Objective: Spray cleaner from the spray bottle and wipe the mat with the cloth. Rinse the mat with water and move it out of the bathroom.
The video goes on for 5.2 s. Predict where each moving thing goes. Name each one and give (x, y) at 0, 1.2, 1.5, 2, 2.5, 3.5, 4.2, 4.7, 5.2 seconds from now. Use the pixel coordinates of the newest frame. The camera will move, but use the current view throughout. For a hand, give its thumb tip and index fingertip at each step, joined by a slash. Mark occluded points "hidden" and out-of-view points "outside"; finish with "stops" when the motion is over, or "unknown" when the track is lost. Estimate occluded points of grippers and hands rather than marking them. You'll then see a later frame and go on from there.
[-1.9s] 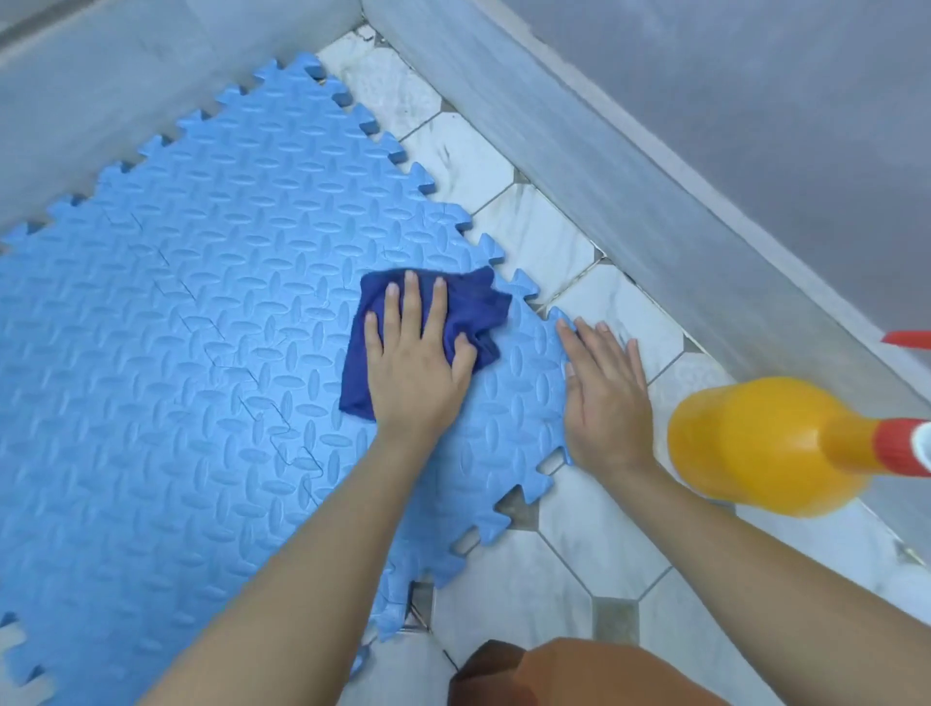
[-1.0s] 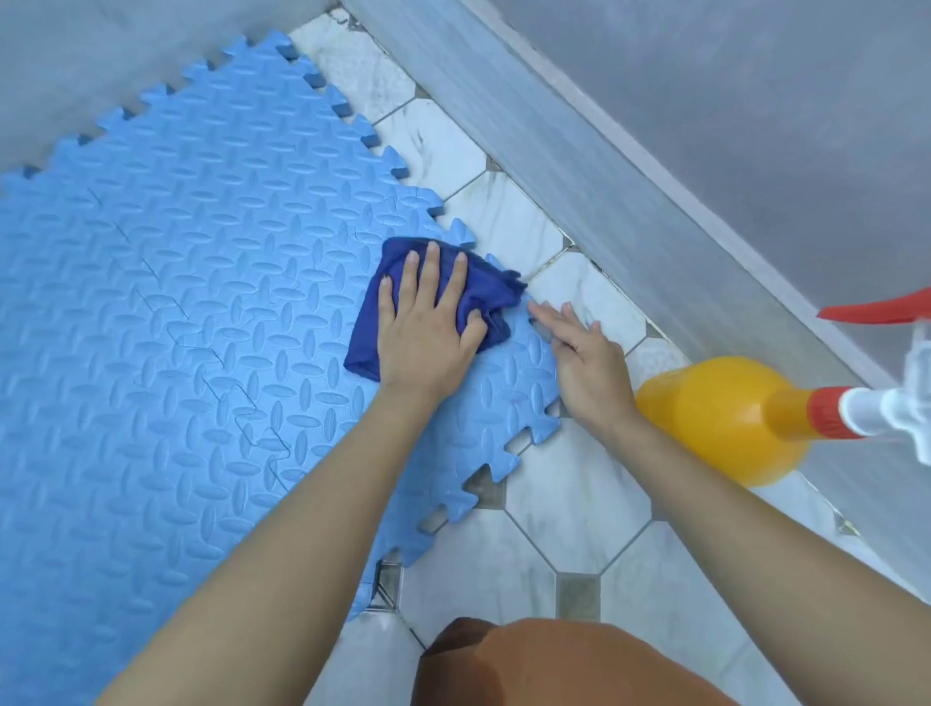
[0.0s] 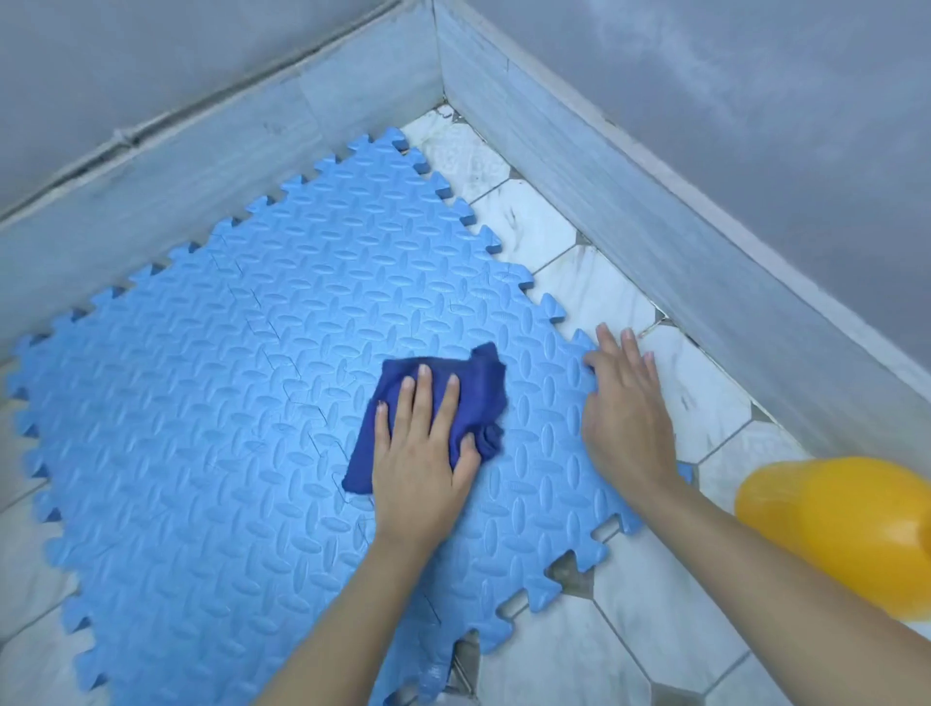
blue interlocking foam mat: (301, 396) (301, 396) (301, 396) (301, 396) (301, 396) (301, 396) (301, 396) (301, 396) (303, 427)
dark blue cloth: (429, 415) (354, 486) (247, 471) (313, 494) (316, 493) (683, 572) stops
left hand: (463, 438)/(448, 385) (374, 505)/(336, 456) (267, 476)/(216, 449) (353, 503)/(307, 467) (348, 502)/(321, 464) (812, 543)/(737, 436) (529, 331)/(469, 203) (66, 367)/outside (105, 493)/outside
right hand: (613, 402)/(590, 367) (456, 445)/(450, 400) (454, 441)/(449, 396) (516, 464)/(513, 408) (528, 464)/(528, 401) (900, 670)/outside (621, 478)/(664, 392) (376, 294)/(400, 196) (381, 335)/(425, 262)

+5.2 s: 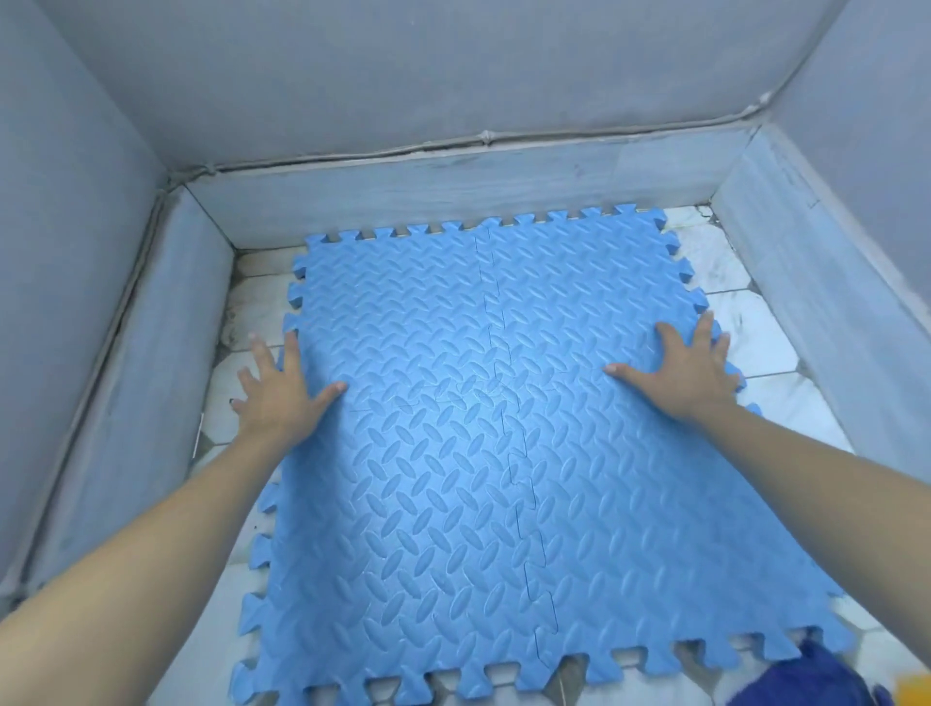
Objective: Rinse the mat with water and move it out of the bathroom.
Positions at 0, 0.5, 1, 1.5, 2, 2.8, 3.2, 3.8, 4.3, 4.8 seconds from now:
blue interlocking foam mat: (509, 408) (515, 405) (509, 211) (507, 136) (509, 22) (516, 37) (511, 53) (508, 65) (508, 69) (543, 79)
left hand: (349, 380)/(287, 333) (328, 329)/(300, 370) (230, 163)/(237, 211) (229, 43)/(220, 101) outside/(199, 3) outside/(182, 37) (288, 32)/(190, 54) (296, 50)/(198, 64) (295, 54)/(198, 67) (355, 39)/(253, 38)
right hand: (605, 367)/(659, 327) (685, 289)/(716, 323) (785, 42)/(835, 82) outside/(808, 22) outside outside outside outside outside outside

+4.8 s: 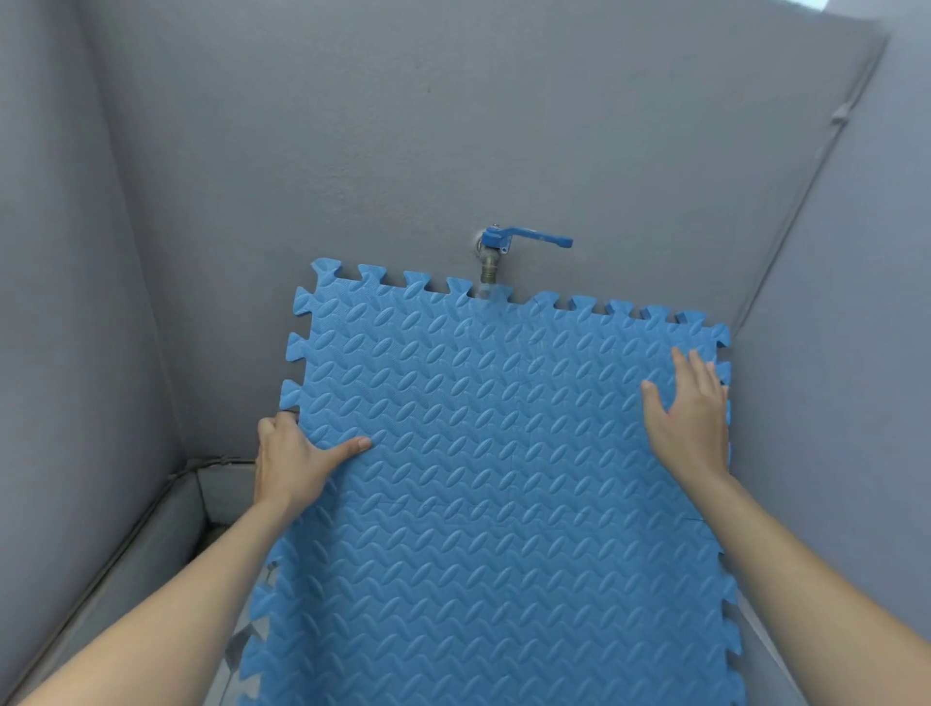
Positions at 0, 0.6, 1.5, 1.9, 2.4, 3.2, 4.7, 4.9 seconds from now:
blue interlocking foam mat: (495, 492) (470, 488) (484, 515) (481, 524) (432, 530) (381, 554) (397, 531) (394, 540)
left hand: (377, 440)/(308, 417) (328, 424)/(253, 405) (287, 419)/(265, 423) (292, 423)/(266, 428) (250, 430)/(211, 435) (195, 442)/(166, 462) (208, 446)/(161, 452) (208, 445)/(159, 454)
right hand: (651, 383)/(680, 351) (639, 408)/(679, 398) outside (376, 530)/(375, 469) (602, 441)/(640, 412) (476, 586)/(472, 524) (500, 280)/(551, 230) (506, 277)/(552, 230)

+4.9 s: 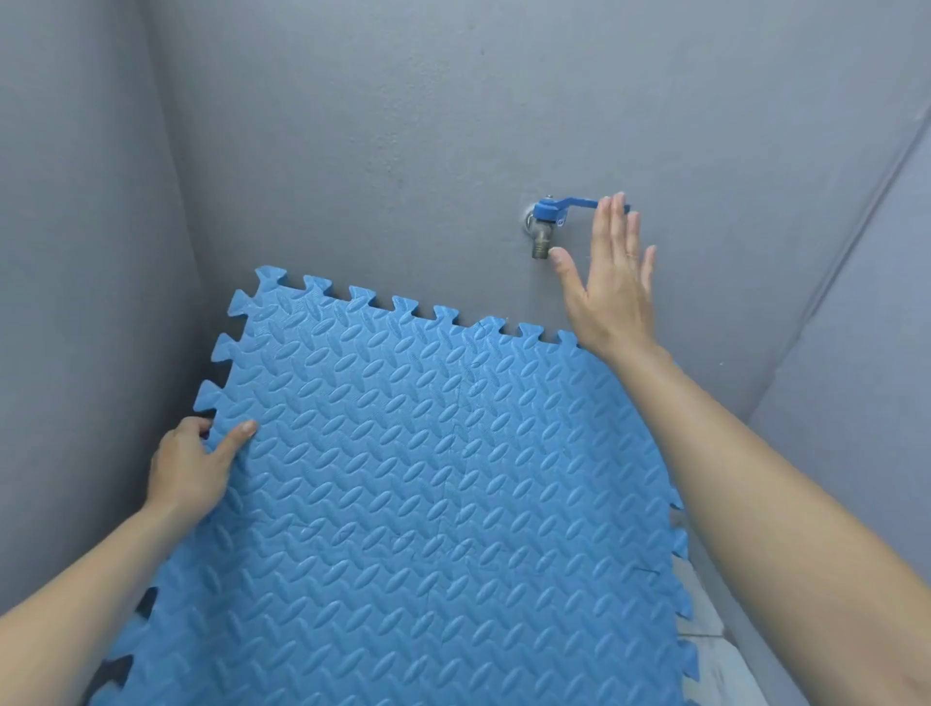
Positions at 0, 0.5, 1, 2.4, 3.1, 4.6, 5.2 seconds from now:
blue interlocking foam mat: (433, 524) (443, 567) (487, 537) (481, 540) (499, 553) hidden hidden
blue faucet lever handle: (582, 204) (586, 241) (586, 241) (586, 241) hidden hidden hidden
left hand: (254, 420)/(206, 426) (272, 439)/(222, 425) (289, 474)/(225, 422) (278, 478)/(203, 440) (283, 490)/(211, 442) unknown
right hand: (560, 253)/(610, 204) (696, 483)/(647, 529) (725, 463)/(755, 495) (739, 484)/(766, 493) (769, 513)/(789, 522) outside unknown

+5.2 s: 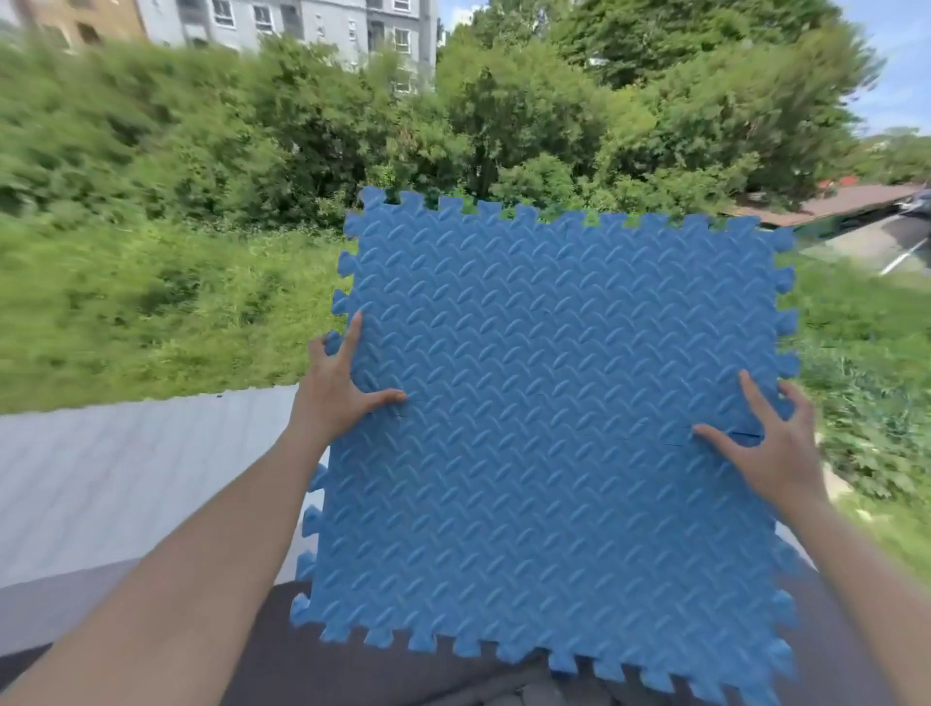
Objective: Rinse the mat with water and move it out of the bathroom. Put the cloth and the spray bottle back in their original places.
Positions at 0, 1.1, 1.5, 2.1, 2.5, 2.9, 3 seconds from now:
blue interlocking foam mat: (553, 429) outside outside outside outside outside outside
right hand: (697, 434)/(741, 379) outside outside outside outside outside outside

